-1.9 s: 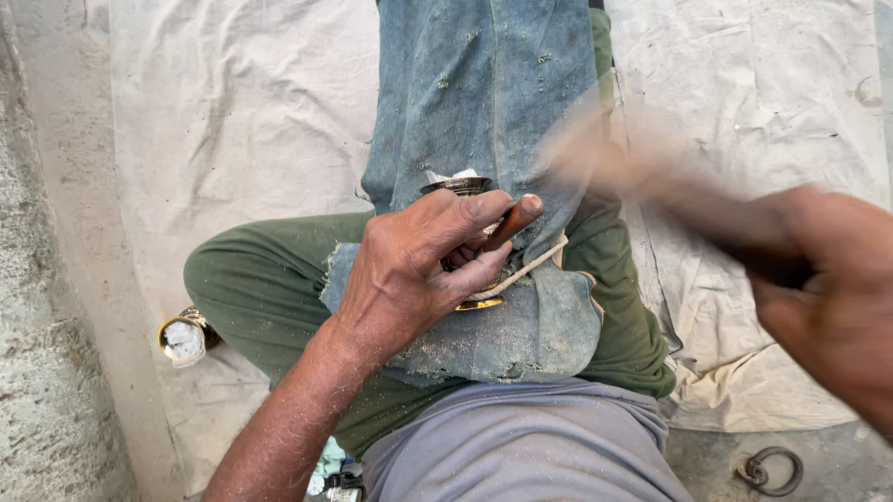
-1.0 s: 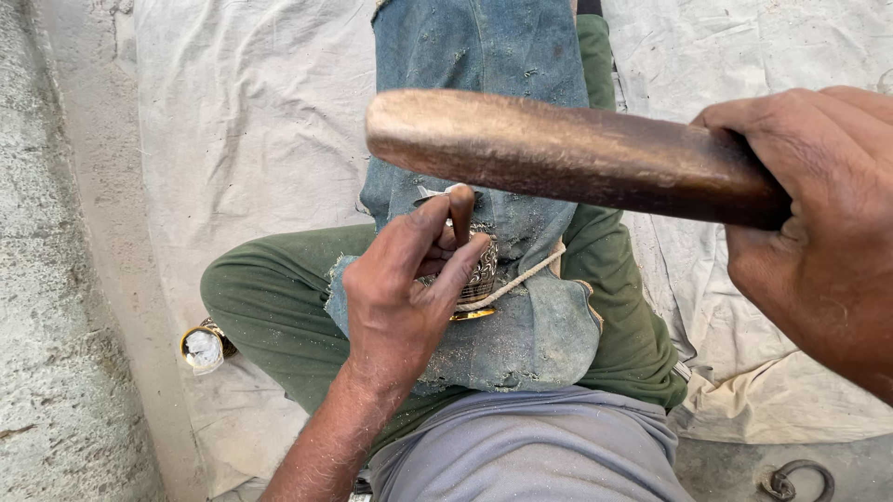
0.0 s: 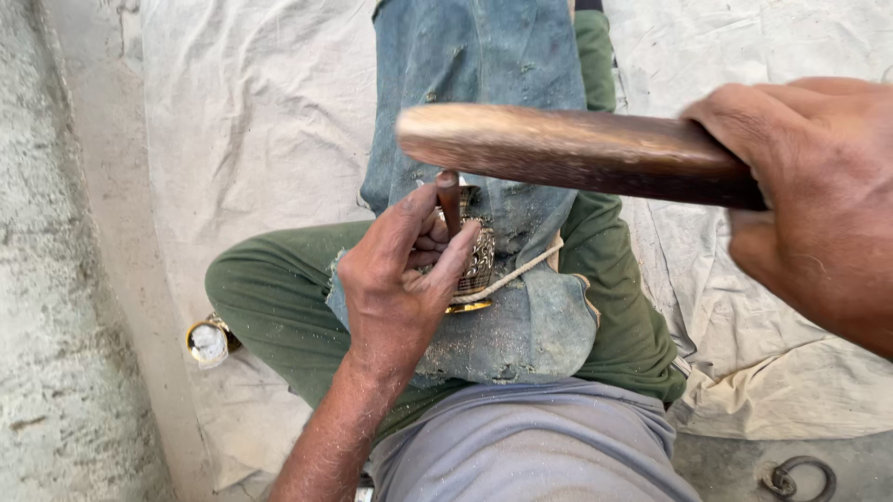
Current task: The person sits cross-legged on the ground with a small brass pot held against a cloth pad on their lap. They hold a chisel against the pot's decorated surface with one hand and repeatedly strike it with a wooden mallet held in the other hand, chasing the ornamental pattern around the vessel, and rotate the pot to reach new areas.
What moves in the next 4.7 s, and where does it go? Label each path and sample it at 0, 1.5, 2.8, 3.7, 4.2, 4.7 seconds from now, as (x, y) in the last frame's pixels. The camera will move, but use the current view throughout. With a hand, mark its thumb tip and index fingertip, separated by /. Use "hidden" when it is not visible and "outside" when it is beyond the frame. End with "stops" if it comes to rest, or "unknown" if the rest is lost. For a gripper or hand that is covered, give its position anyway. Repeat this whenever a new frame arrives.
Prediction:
dark wooden mallet stick: (583, 151) (620, 54) (527, 163) (553, 127) (706, 83) (797, 130)
small brown-handled chisel: (451, 206) (447, 205) (450, 216) (465, 204) (475, 209) (465, 234)
left hand: (475, 232)/(446, 185) (466, 228)/(437, 186) (464, 225)/(437, 187) (481, 238)/(456, 190) (487, 240)/(468, 187) (480, 260)/(467, 207)
right hand: (726, 192)/(704, 131) (627, 137)/(628, 60) (685, 195)/(675, 119) (680, 203)/(670, 166) (660, 202)/(666, 146) (685, 231)/(708, 179)

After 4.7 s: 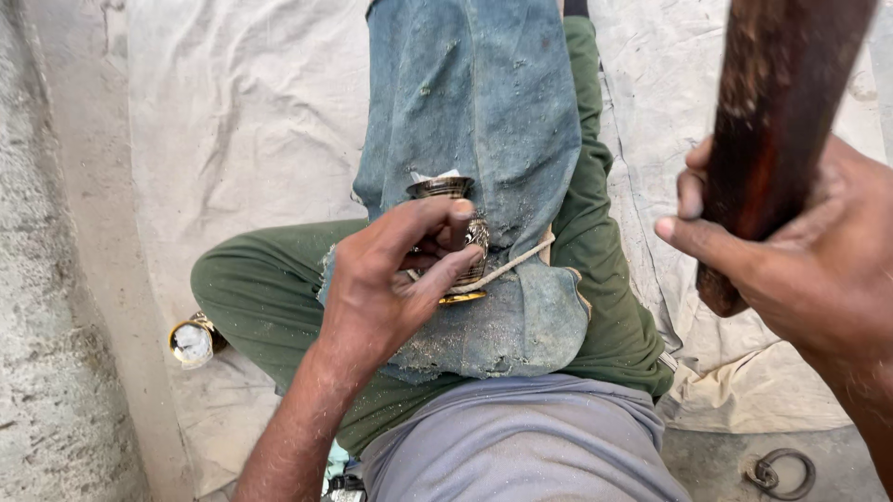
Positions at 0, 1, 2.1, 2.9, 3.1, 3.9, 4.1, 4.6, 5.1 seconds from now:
dark wooden mallet stick: (774, 125) (754, 205) (503, 116) (452, 94) (480, 112) (524, 131) (520, 95) (738, 38) (544, 69)
small brown-handled chisel: (458, 227) (419, 183) (427, 206) (426, 199) (428, 201) (434, 201) (433, 199) (425, 203) (434, 190)
left hand: (472, 254)/(459, 200) (443, 211)/(423, 148) (458, 217)/(416, 180) (459, 214)/(425, 172) (458, 214)/(424, 173) (458, 213)/(425, 170) (458, 211)/(426, 175) (458, 210)/(418, 177) (465, 208)/(433, 182)
right hand: (670, 224)/(692, 173) (685, 264)/(716, 217) (702, 135)/(652, 83) (641, 138)/(624, 69) (646, 131)/(623, 71) (698, 155)/(664, 92) (705, 157)/(666, 95) (635, 113)/(644, 52) (692, 113)/(675, 68)

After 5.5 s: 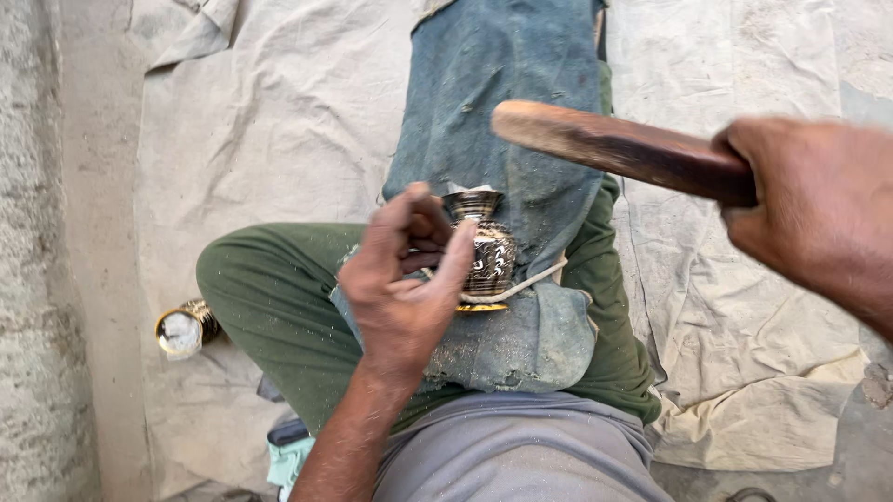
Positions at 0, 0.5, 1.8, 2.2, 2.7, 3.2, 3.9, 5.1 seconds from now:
dark wooden mallet stick: (628, 151) (606, 225) (600, 145) (575, 171) (705, 100) (534, 111) (658, 81) (519, 117)
small brown-handled chisel: (434, 216) (446, 240) (469, 216) (467, 215) (461, 211) (455, 205) stops
left hand: (470, 224)/(436, 184) (460, 274)/(444, 225) (485, 249)/(462, 188) (483, 246)/(459, 194) (479, 239)/(454, 184) (477, 236)/(449, 179) (471, 234)/(443, 177) (471, 235)/(437, 184)
right hand: (738, 208)/(741, 173) (549, 317)/(555, 275) (712, 226)/(704, 157) (706, 219)/(685, 165) (673, 184)/(691, 123) (675, 180)/(665, 122) (645, 148)/(671, 98) (680, 172)/(679, 131)

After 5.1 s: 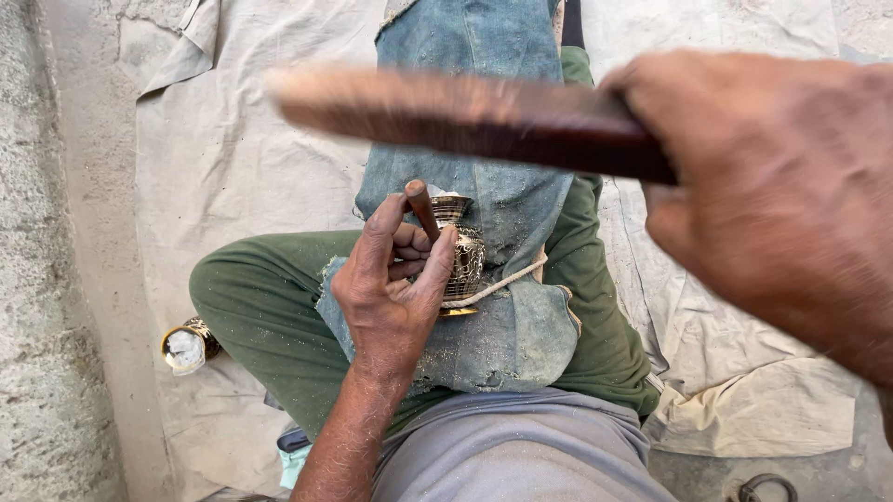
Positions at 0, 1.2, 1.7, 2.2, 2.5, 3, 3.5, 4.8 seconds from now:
dark wooden mallet stick: (481, 119) (546, 136) (555, 75) (544, 154) (590, 126) (597, 192) (584, 207) (832, 244)
small brown-handled chisel: (426, 213) (417, 230) (424, 224) (441, 228) (374, 232) (408, 238) (411, 241) (510, 256)
left hand: (451, 237)/(410, 190) (449, 235)/(404, 198) (456, 242)/(420, 210) (462, 247)/(429, 216) (408, 257)/(371, 214) (428, 266)/(410, 215) (439, 267)/(421, 224) (502, 286)/(522, 229)
right hand: (646, 162)/(640, 120) (706, 185)/(705, 140) (594, 147)/(625, 99) (717, 213)/(714, 168) (581, 271)/(596, 247) (541, 319)/(549, 280) (540, 326)/(542, 275) (706, 352)/(729, 322)

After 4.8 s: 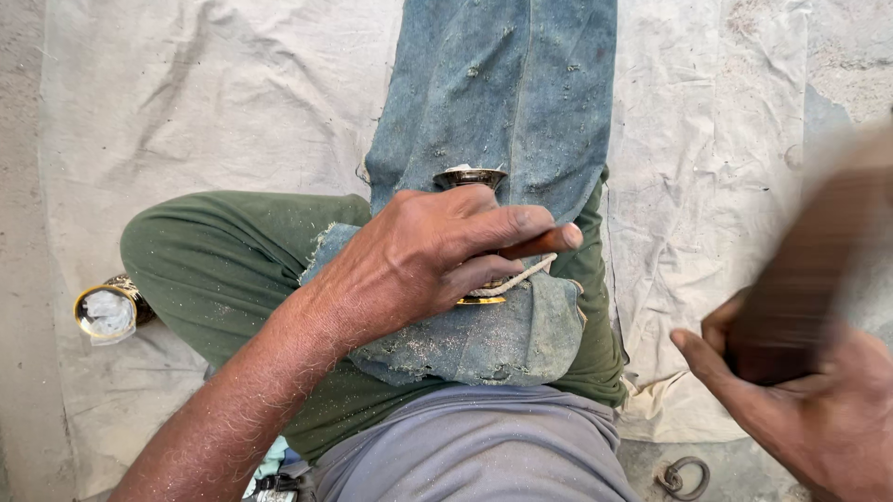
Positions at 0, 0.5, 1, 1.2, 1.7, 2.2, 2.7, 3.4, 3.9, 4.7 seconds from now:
dark wooden mallet stick: (809, 265) (669, 299) (760, 287) (773, 294) (738, 307) (680, 135) (512, 58) (532, 88) (559, 142) (489, 48)
small brown-handled chisel: (533, 244) (493, 182) (538, 246) (539, 252) (500, 189) (419, 205) (420, 199) (429, 201) (430, 203) (430, 193)
left hand: (518, 275)/(552, 217) (503, 248)/(515, 161) (514, 284)/(563, 225) (512, 283)/(553, 228) (505, 240)/(520, 163) (461, 220)/(419, 183) (461, 218)/(414, 171) (466, 219)/(424, 178) (462, 219)/(421, 168) (461, 215)/(421, 160)
right hand: (681, 353)/(705, 327) (605, 346)/(623, 330) (641, 358)/(662, 326) (654, 365)/(684, 352) (638, 330)/(660, 306) (681, 249)/(701, 189) (718, 127)/(717, 51) (716, 112)/(689, 76) (748, 140)/(699, 92) (706, 117)/(693, 48)

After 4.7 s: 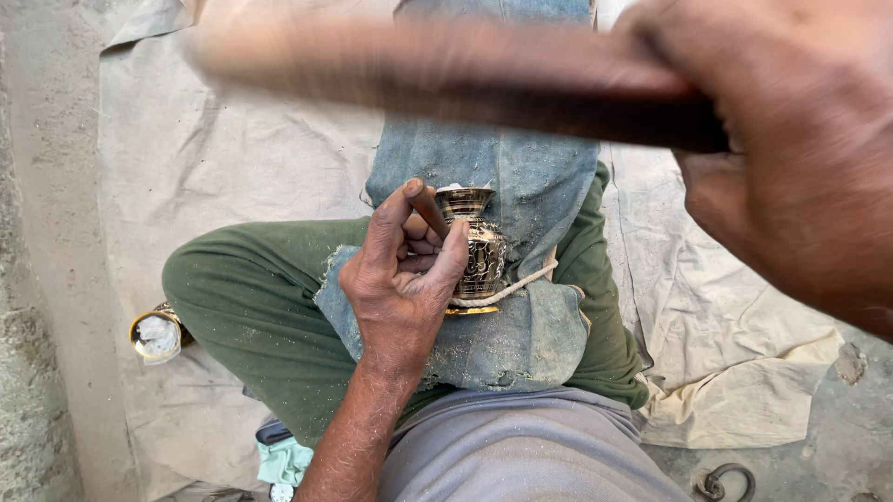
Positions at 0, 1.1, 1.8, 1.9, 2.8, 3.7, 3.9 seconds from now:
dark wooden mallet stick: (467, 77) (524, 124) (537, 123) (636, 50) (562, 79) (806, 306) (850, 266)
small brown-handled chisel: (431, 211) (434, 209) (434, 217) (431, 214) (446, 213) (515, 224) (521, 223)
left hand: (462, 230)/(420, 181) (461, 229)/(429, 181) (463, 232)/(428, 186) (462, 231)/(423, 187) (473, 227)/(443, 200) (506, 261)/(522, 199) (515, 263)/(542, 198)
right hand: (682, 121)/(658, 58) (693, 134)/(667, 98) (727, 149)/(698, 100) (667, 124)/(666, 42) (740, 167)/(718, 126) (682, 351)/(714, 287) (717, 311)/(756, 280)

